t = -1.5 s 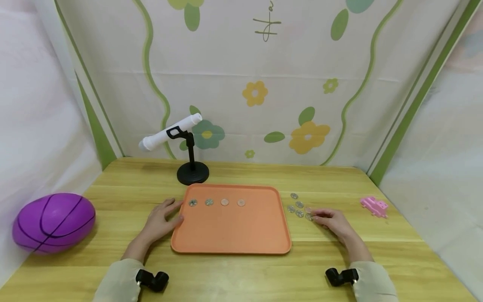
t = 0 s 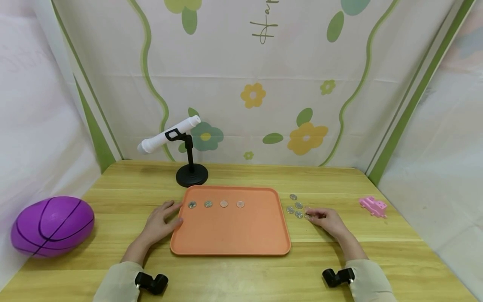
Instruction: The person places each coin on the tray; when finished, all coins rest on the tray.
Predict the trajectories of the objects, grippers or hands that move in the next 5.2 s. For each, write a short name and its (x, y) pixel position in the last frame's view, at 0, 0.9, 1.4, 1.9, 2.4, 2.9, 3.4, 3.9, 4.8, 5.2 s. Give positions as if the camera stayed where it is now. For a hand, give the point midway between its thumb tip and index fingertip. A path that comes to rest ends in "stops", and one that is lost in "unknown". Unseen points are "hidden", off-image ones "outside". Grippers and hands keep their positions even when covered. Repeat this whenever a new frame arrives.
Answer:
silver coin: (309, 217) (310, 217) (310, 217) (297, 205) (267, 197) (256, 202) stops
right hand: (310, 217) (311, 219) (310, 217) (298, 202) (270, 197) (257, 201) (257, 204) (258, 202) (294, 198) (302, 209)

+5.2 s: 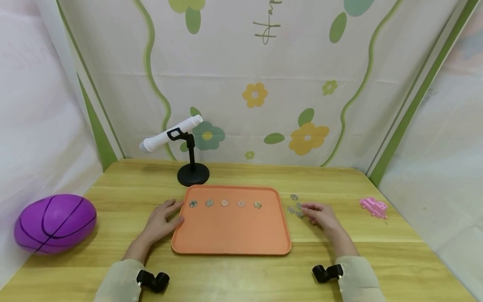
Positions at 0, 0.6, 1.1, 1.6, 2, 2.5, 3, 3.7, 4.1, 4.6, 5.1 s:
silver coin: (300, 214) (300, 214) (301, 216) (301, 215) (301, 214) (301, 214) (285, 200) (216, 201) (196, 215) (189, 223) (188, 225)
right hand: (303, 209) (301, 215) (301, 217) (301, 217) (301, 216) (299, 215) (284, 199) (216, 201) (194, 215) (187, 223) (190, 221)

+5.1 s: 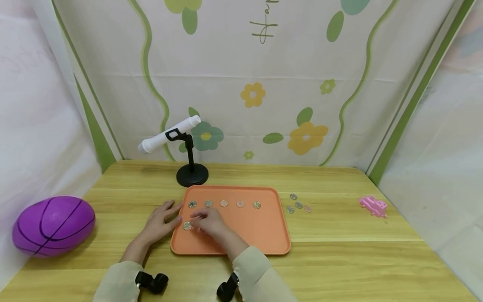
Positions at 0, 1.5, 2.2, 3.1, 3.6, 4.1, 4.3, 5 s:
silver coin: (291, 210) (291, 210) (291, 211) (292, 210) (276, 196) (232, 197) (220, 202) (204, 222)
right hand: (188, 222) (293, 209) (292, 212) (292, 211) (275, 196) (231, 197) (219, 202) (203, 221)

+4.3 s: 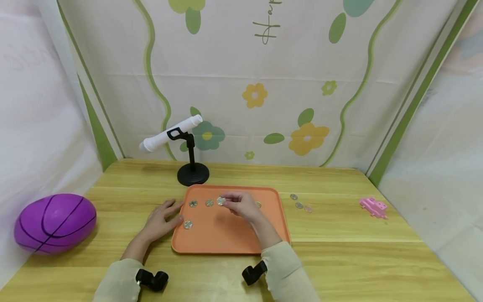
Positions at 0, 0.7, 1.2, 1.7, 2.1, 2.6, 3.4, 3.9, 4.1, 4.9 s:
silver coin: (221, 201) (205, 221) stops
right hand: (220, 201) (204, 220) (203, 222) (210, 216) (239, 198) (277, 189) (312, 201) (312, 207) (309, 208) (310, 212)

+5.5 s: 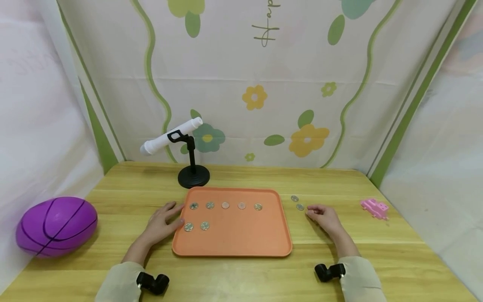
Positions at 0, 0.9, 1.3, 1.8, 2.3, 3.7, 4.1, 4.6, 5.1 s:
copper coin: (310, 212) (268, 195) (239, 204) (225, 219) (225, 223) stops
right hand: (309, 212) (271, 194) (241, 202) (225, 216) (224, 223) (269, 195) (291, 191) (304, 199) (304, 204)

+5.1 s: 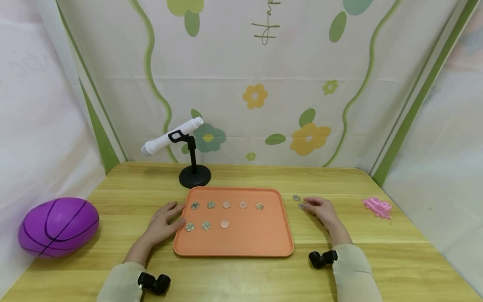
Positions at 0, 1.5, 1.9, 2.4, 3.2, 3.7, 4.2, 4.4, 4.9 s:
silver coin: (301, 206) (302, 208) (299, 204) (284, 197) (246, 216) (244, 221) stops
right hand: (306, 204) (302, 208) (299, 204) (285, 195) (247, 215) (245, 221) (243, 224) (243, 223) (264, 201)

